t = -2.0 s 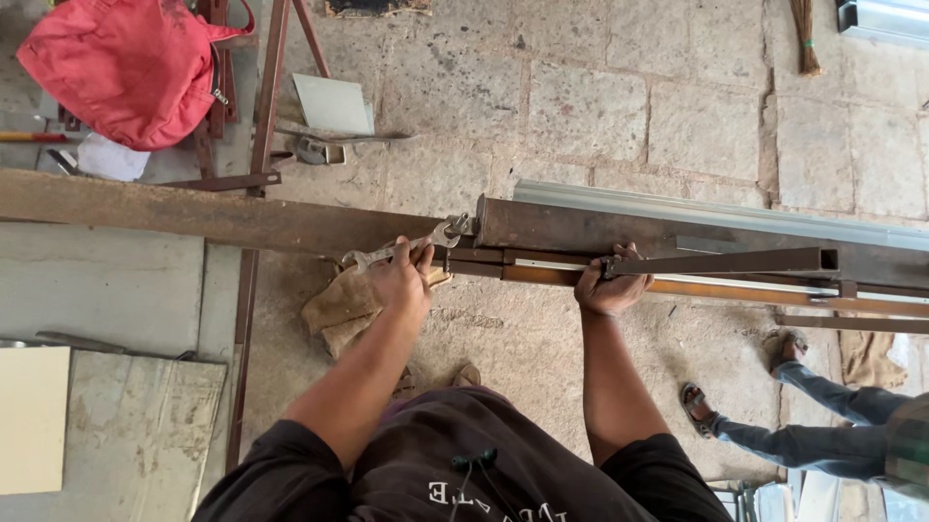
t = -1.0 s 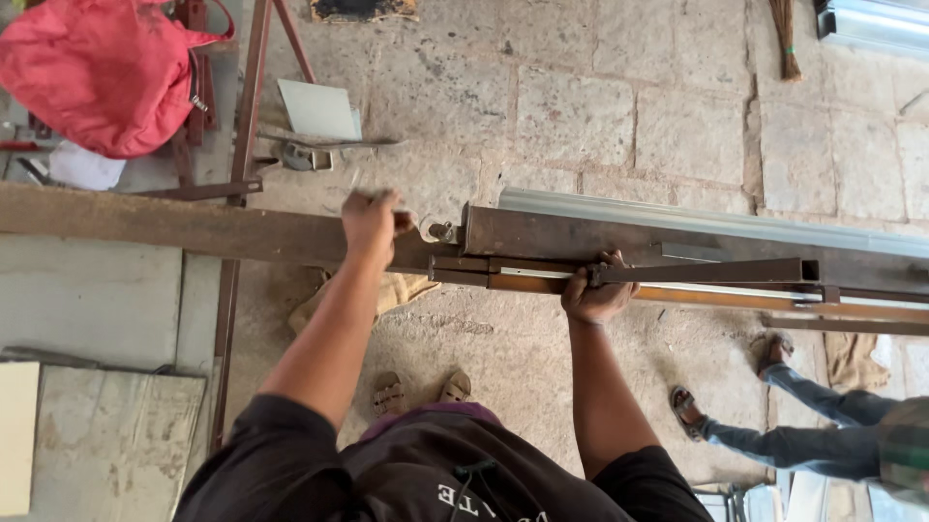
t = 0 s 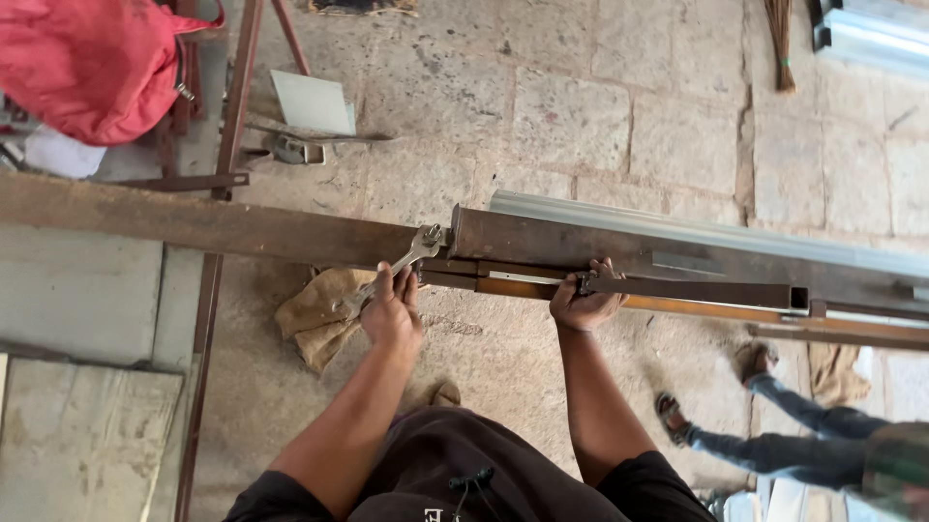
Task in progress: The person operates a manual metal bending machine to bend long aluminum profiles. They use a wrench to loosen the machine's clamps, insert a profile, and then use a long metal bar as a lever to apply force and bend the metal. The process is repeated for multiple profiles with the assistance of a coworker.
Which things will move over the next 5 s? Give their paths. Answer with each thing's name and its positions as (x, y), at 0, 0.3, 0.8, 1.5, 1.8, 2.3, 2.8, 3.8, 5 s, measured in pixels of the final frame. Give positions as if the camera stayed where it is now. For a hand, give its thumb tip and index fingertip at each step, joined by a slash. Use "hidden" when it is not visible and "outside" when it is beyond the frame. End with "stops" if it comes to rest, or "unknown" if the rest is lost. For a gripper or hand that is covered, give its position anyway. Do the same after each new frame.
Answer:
silver open-ended wrench: (396, 267) (393, 246) (365, 223) (356, 210) (320, 232) (334, 260) (366, 236) stops
rusty bending bar with lever handles: (668, 303) (668, 303) (662, 299) (664, 293) (665, 303) (669, 302) (729, 263) (657, 268) (706, 251)
long silver sheet-metal profile: (697, 231) (697, 231) (697, 231) (697, 231) (697, 231) (697, 231) (697, 231) hidden (725, 228)
left hand: (384, 269)/(392, 274) (391, 235)/(402, 247) (340, 190)/(356, 201) (314, 179)/(334, 186) (381, 235)/(366, 191) (394, 294)/(378, 208) (531, 293)/(545, 188) (606, 410)/(593, 403) (625, 397)/(621, 390)
right hand: (576, 276)/(601, 264) (575, 267)/(599, 256) (563, 269)/(583, 255) (562, 263)/(584, 253) (568, 273)/(591, 262) (581, 286)/(605, 273) (890, 304)/(846, 261) (589, 441)/(609, 424) (589, 400)/(599, 420)

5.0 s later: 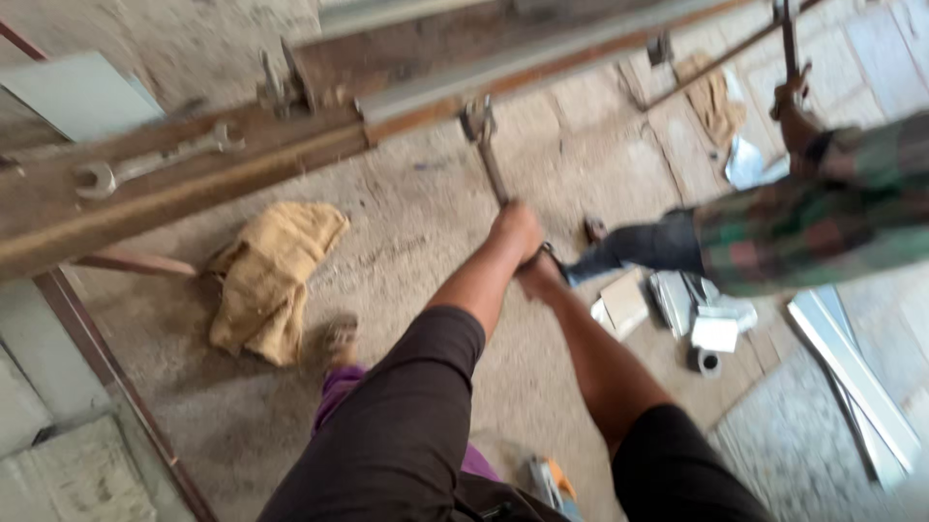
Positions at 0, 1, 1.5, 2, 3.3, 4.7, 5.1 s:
rusty bending bar with lever handles: (552, 80) (459, 147) (265, 186) (325, 144) (205, 168) outside outside
long silver sheet-metal profile: (559, 52) (585, 90) (590, 110) (600, 65) stops
left hand: (533, 247)/(527, 243) (563, 282)/(567, 267) (163, 473)/(185, 451) (321, 351)/(314, 322) (54, 242)/(78, 248) outside (16, 481)/(34, 502)
right hand: (505, 265)/(520, 278) (559, 286)/(563, 287) (191, 507)/(212, 468) (427, 364)/(424, 349) (454, 301)/(464, 302) outside outside

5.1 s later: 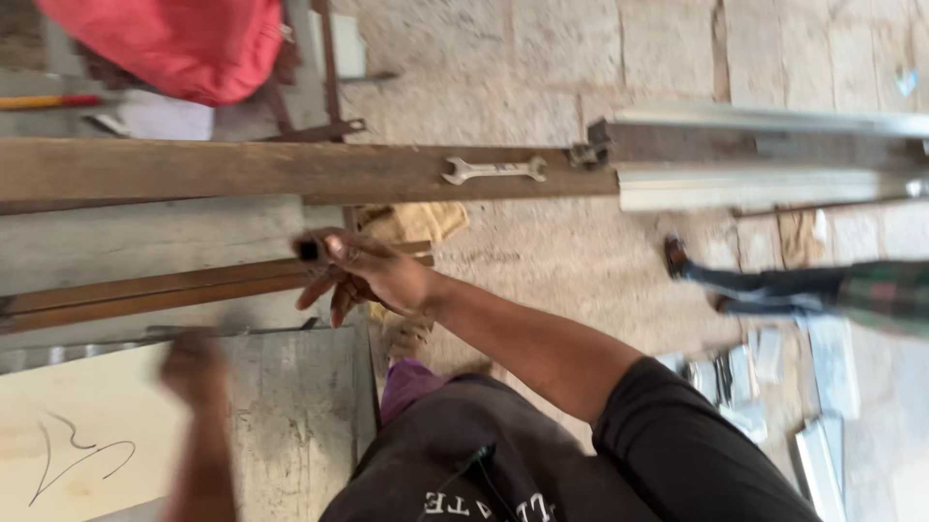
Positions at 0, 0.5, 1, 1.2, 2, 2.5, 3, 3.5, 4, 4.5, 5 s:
silver open-ended wrench: (495, 170) (525, 160) (479, 132) (464, 128) (511, 120) (540, 140) (525, 92) (651, 129) (667, 57) (593, 102) outside
rusty bending bar with lever handles: (152, 291) (336, 257) stops
metal clamp bolt with nut: (585, 152) (585, 152) (585, 152) (585, 152) (538, 127) (554, 118) (553, 102) (537, 107) (525, 106) (531, 121) (539, 115)
left hand: (203, 318)/(200, 340) (509, 184)/(515, 139) (453, 129)/(440, 115) (442, 113)/(424, 106) (427, 92)/(439, 86) (384, 107)/(437, 111) (423, 71)/(453, 81) (576, 195)/(559, 155) (628, 152)/(608, 110) (376, 56)/(381, 70) (454, 41)/(455, 60)
right hand: (336, 237)/(299, 239) (572, 260)/(566, 250) (568, 337)/(565, 331) (579, 335)/(576, 329) (595, 333)/(592, 324) (597, 334)/(595, 329) (618, 361)/(614, 351) (560, 160)/(558, 141) (627, 75)/(613, 75) (480, 202)/(471, 193) (489, 63)/(491, 38)

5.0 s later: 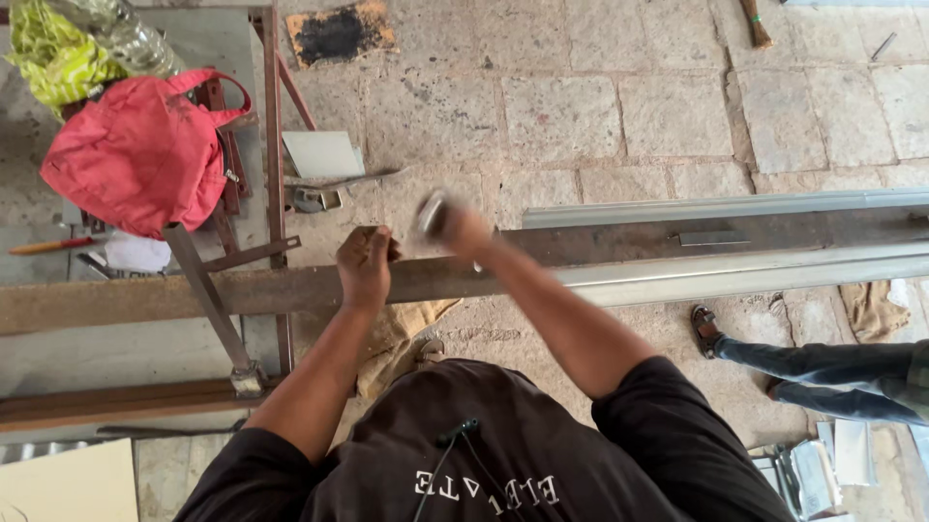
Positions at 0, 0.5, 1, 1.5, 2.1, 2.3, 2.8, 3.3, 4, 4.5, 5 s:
silver open-ended wrench: (453, 232) (465, 282) (401, 286) (359, 308) stops
long dark steel clamping beam: (718, 236) (718, 236) (725, 226) (731, 235) (722, 228) (723, 231) (722, 238) (721, 244) (736, 246) stops
metal clamp bolt with nut: (480, 262) (480, 263) (479, 263) (474, 262) (462, 257) (465, 261) (460, 259) (459, 266) (466, 267) stops
left hand: (384, 232)/(391, 242) (465, 302)/(463, 284) (395, 295)/(398, 276) (481, 271)/(471, 248) (462, 253)/(454, 227) (475, 253)/(462, 227) (458, 233)/(452, 221) (450, 230)/(451, 213) (463, 238)/(465, 240) (466, 251)/(479, 230) (481, 241)/(464, 238)
right hand: (425, 233)/(423, 210) (516, 231)/(519, 255) (468, 269)/(482, 226) (484, 280)/(500, 219) (510, 264)/(519, 225) (517, 260)/(522, 230) (521, 256)/(525, 231) (519, 255)/(523, 233) (524, 248)/(527, 226) stops

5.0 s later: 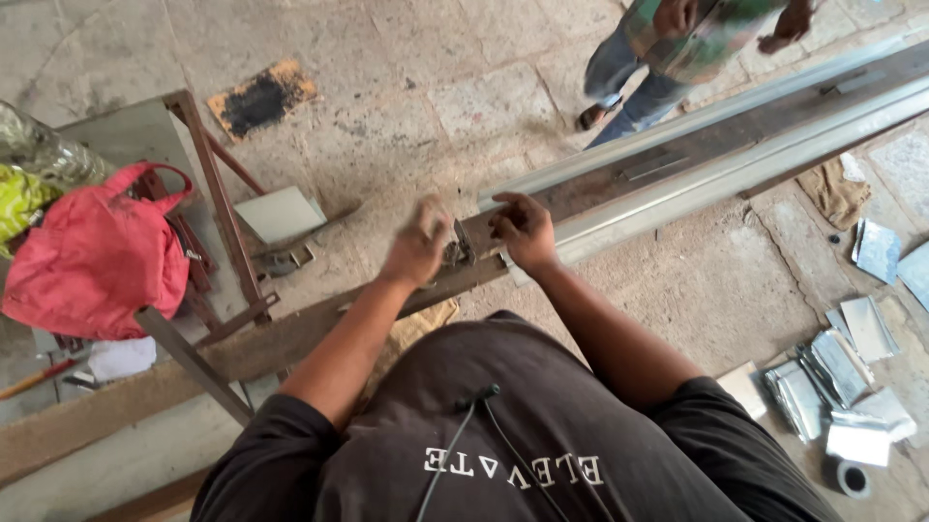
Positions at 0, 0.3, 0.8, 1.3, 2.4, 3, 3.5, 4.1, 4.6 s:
long dark steel clamping beam: (679, 154) (688, 156) (685, 149) (683, 144) (637, 125) (595, 157) (590, 168) (610, 170) (610, 170)
left hand: (453, 227)/(438, 232) (469, 232)/(464, 234) (461, 224)/(455, 208) (453, 231)/(451, 212) (448, 240)/(457, 253) (459, 195)/(459, 197) (445, 220)/(464, 230) (462, 223)/(484, 233) (464, 226)/(486, 237)
right hand: (497, 220)/(494, 202) (491, 225)/(487, 207) (501, 220)/(497, 206) (501, 215)/(497, 201) (613, 192)/(609, 181) (723, 130)/(708, 130) (753, 97)/(723, 116) (786, 85)/(756, 96) (779, 87)/(750, 97)

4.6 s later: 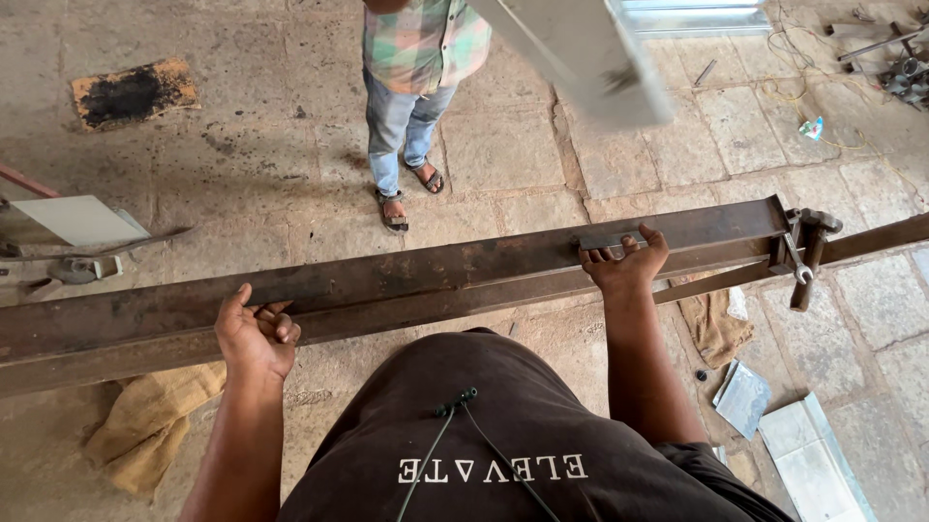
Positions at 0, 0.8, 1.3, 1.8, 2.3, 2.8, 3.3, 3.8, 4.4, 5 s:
long dark steel clamping beam: (428, 270) (428, 271) (431, 267) (436, 267) (429, 263) (435, 217) stops
left hand: (243, 287)/(277, 303) (249, 292)/(265, 301) (247, 290)/(266, 297) (258, 287)/(280, 294) (265, 286)/(270, 284) (300, 375)/(297, 375) (297, 436)/(289, 428) outside outside outside
right hand: (642, 229)/(622, 228) (638, 226)/(625, 229) (639, 223)/(623, 225) (630, 225)/(616, 227) (616, 230)/(606, 232) (554, 149)/(600, 110) (517, 225)/(539, 191) (388, 403)/(382, 388) outside outside/(20, 408)

